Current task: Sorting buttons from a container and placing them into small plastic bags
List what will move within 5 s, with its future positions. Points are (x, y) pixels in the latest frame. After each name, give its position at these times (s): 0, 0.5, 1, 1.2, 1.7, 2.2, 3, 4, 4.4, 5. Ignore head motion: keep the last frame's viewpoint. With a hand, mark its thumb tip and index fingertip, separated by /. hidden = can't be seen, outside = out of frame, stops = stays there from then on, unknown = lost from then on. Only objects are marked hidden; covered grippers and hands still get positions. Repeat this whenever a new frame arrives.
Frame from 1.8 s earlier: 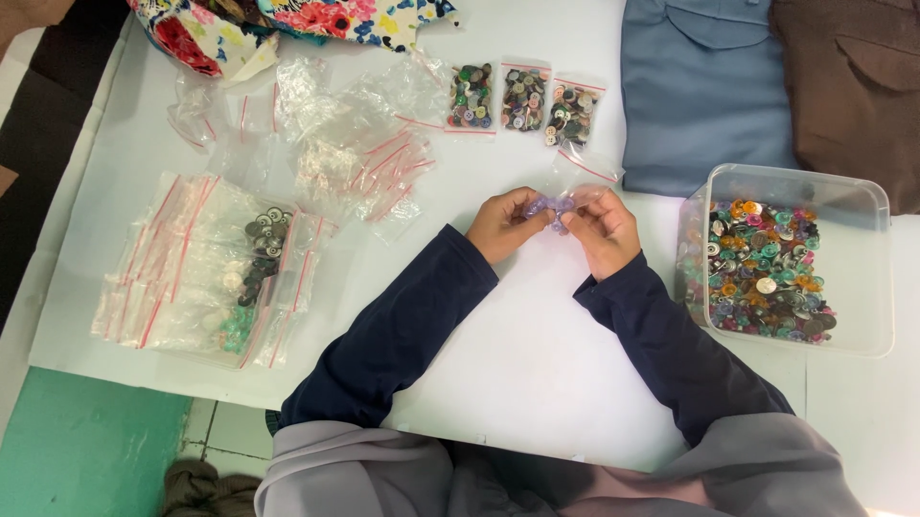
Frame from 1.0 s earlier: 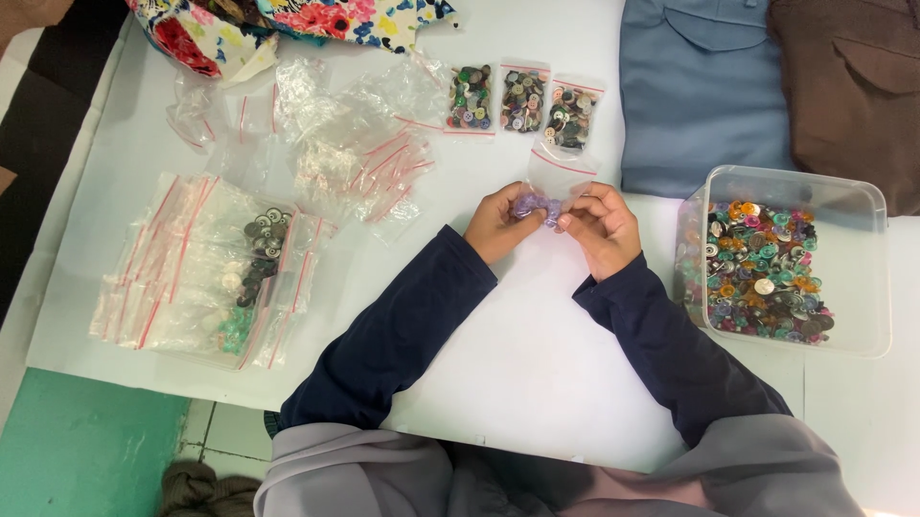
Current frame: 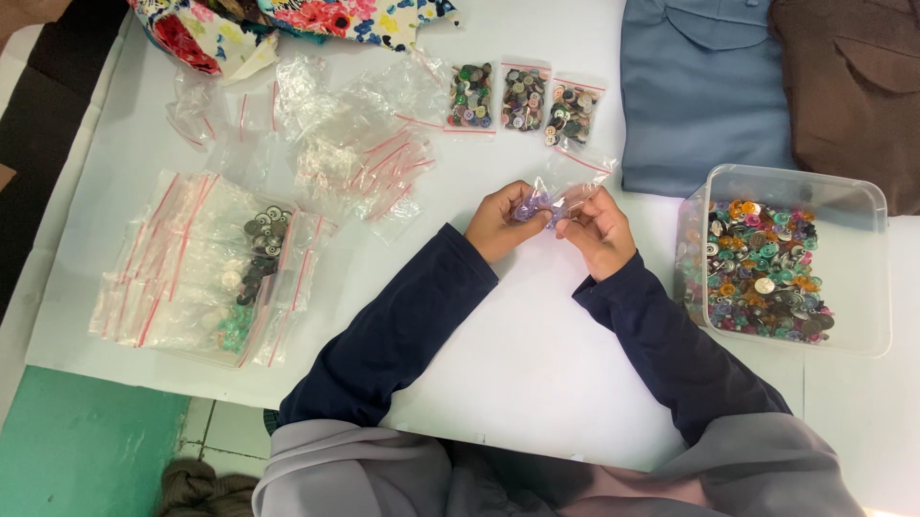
right hand: (557, 226)/(567, 200) (563, 228)/(569, 210) (567, 217)/(568, 199) (562, 221)/(568, 208) (566, 213)/(562, 207) (565, 213)/(565, 202) (547, 233)/(559, 199) (550, 227)/(557, 209) (552, 228)/(554, 210) (579, 203)/(575, 200)

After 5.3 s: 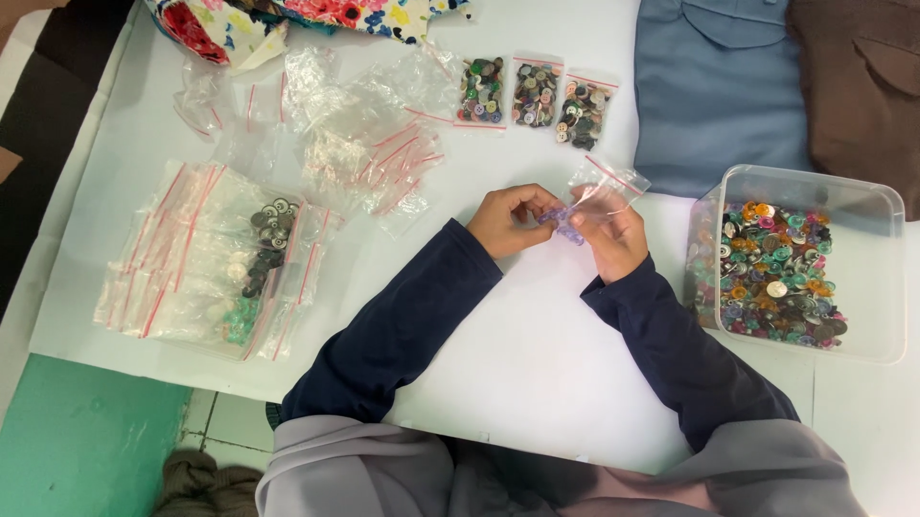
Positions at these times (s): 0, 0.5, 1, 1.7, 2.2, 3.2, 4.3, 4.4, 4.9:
left hand: (552, 226)/(557, 211) (547, 229)/(556, 207) (551, 218)/(555, 209) (557, 219)/(559, 212) (557, 219)/(559, 209) (565, 233)/(554, 214) (539, 217)/(545, 234) (538, 210)/(541, 236) (535, 226)/(540, 248)
right hand: (569, 214)/(577, 197) (565, 217)/(571, 208) (566, 216)/(571, 203) (572, 215)/(572, 198) (572, 215)/(577, 203) (572, 212)/(578, 194) (568, 216)/(556, 230) (566, 216)/(553, 234) (561, 222)/(554, 244)

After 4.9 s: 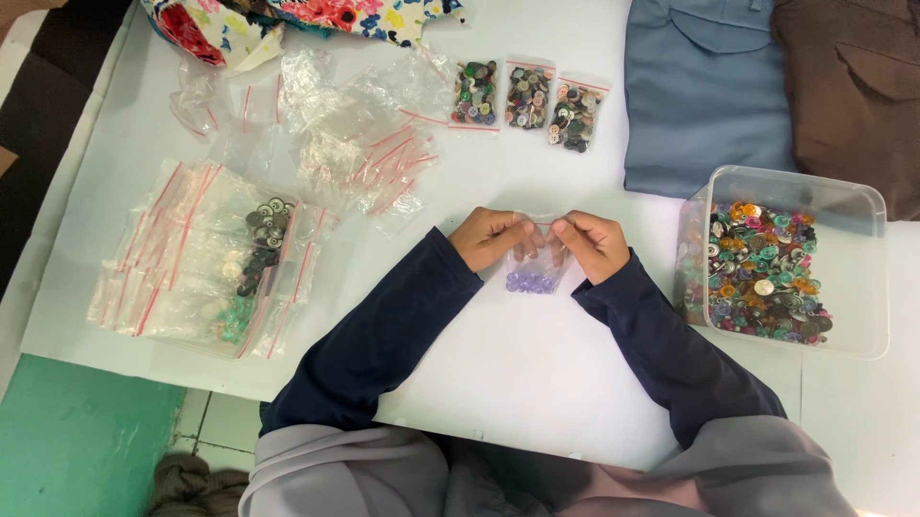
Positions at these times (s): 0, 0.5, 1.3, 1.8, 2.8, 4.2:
left hand: (530, 226)/(535, 248) (540, 235)/(529, 256) (360, 325)/(351, 321) (207, 326)/(200, 307) (269, 291)/(255, 270) (436, 312)/(431, 295)
right hand: (556, 222)/(549, 244) (545, 231)/(541, 248) (382, 325)/(375, 316) (200, 208)/(193, 205) (281, 246)/(262, 228) (446, 301)/(440, 282)

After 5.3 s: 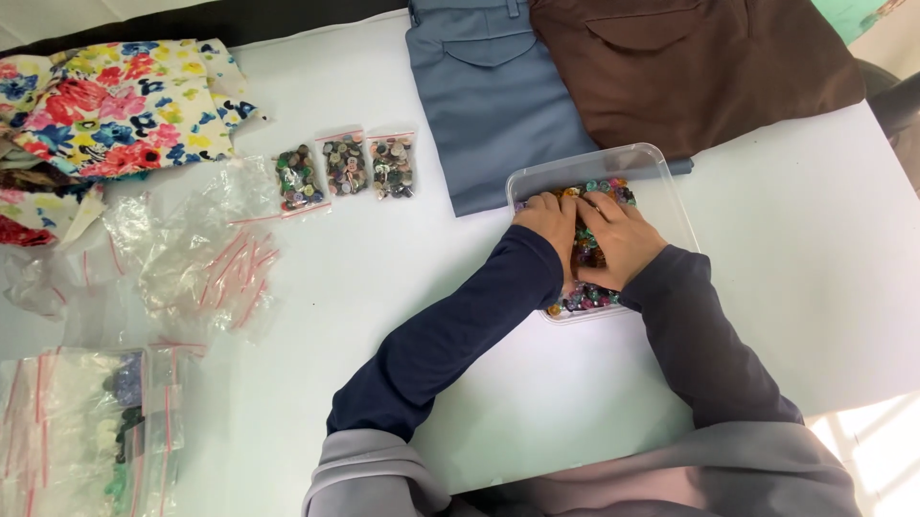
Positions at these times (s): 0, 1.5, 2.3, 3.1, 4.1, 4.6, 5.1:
left hand: (563, 271)/(562, 206) (563, 250)/(542, 263) (565, 239)/(538, 256) (567, 232)/(558, 235) (420, 276)/(419, 255) (430, 280)/(435, 264) (432, 281)/(431, 263)
right hand: (574, 273)/(575, 204) (588, 247)/(574, 232) (589, 255)/(576, 237) (588, 224)/(584, 224) (442, 283)/(444, 272) (453, 266)/(450, 259) (445, 283)/(440, 265)

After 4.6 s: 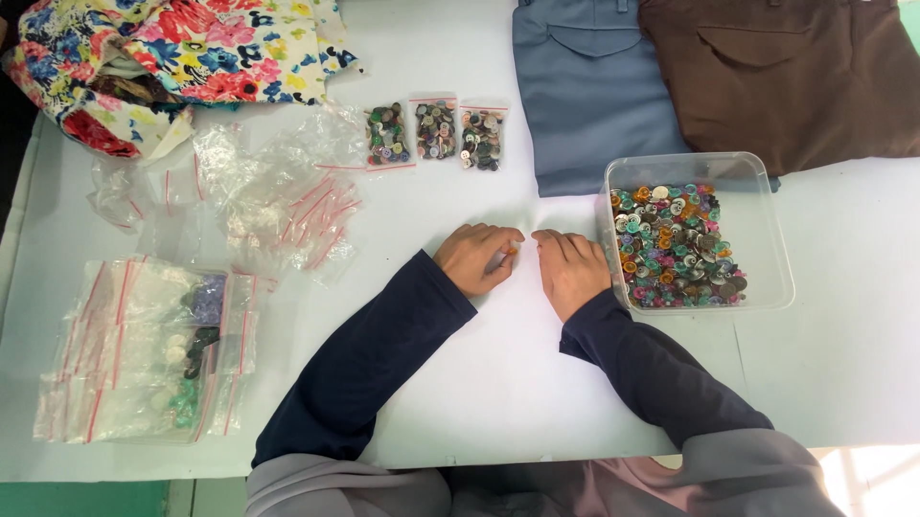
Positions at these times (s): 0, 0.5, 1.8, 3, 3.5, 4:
left hand: (510, 256)/(519, 241) (517, 257)/(520, 240) (624, 254)/(620, 250) (571, 204)/(584, 178) (454, 257)/(456, 252) (441, 259)/(446, 246)
right hand: (540, 246)/(537, 239) (538, 259)/(536, 241) (639, 257)/(643, 255) (680, 244)/(667, 217) (483, 285)/(480, 277) (469, 252)/(463, 233)

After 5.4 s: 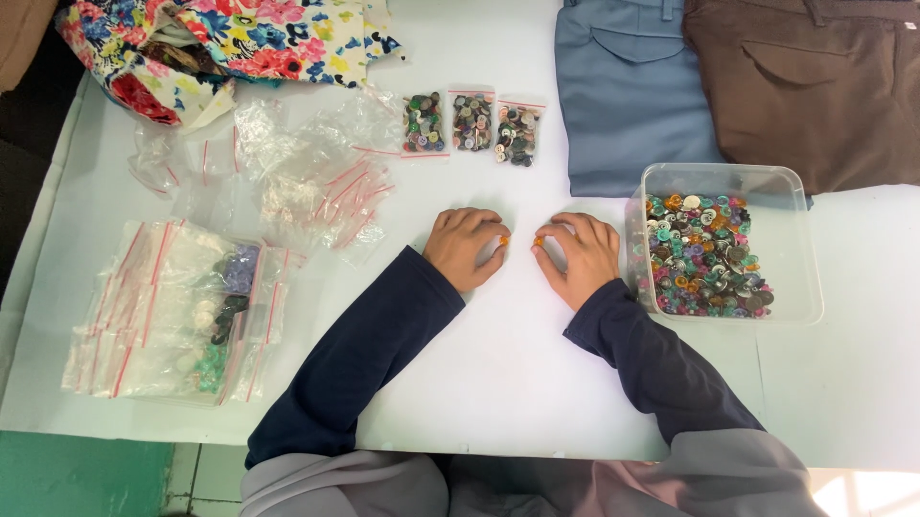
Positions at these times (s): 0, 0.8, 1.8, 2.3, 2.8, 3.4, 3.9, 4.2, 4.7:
orange button: hidden hidden hidden hidden (703, 234) (582, 232) hidden hidden hidden
left hand: (504, 251)/(505, 236) (688, 286)/(699, 260) (673, 232)/(667, 239) (677, 241)/(662, 243) (696, 249)/(715, 230) (582, 240)/(600, 225) (542, 266)/(541, 262) (540, 261)/(539, 256) (552, 264)/(550, 252)
right hand: (539, 248)/(540, 237) (721, 286)/(716, 255) (709, 259)/(699, 243) (685, 288)/(683, 276) (718, 253)/(727, 239) (643, 282)/(626, 264) (566, 273)/(573, 270) (576, 274)/(569, 265) (577, 281)/(570, 258)

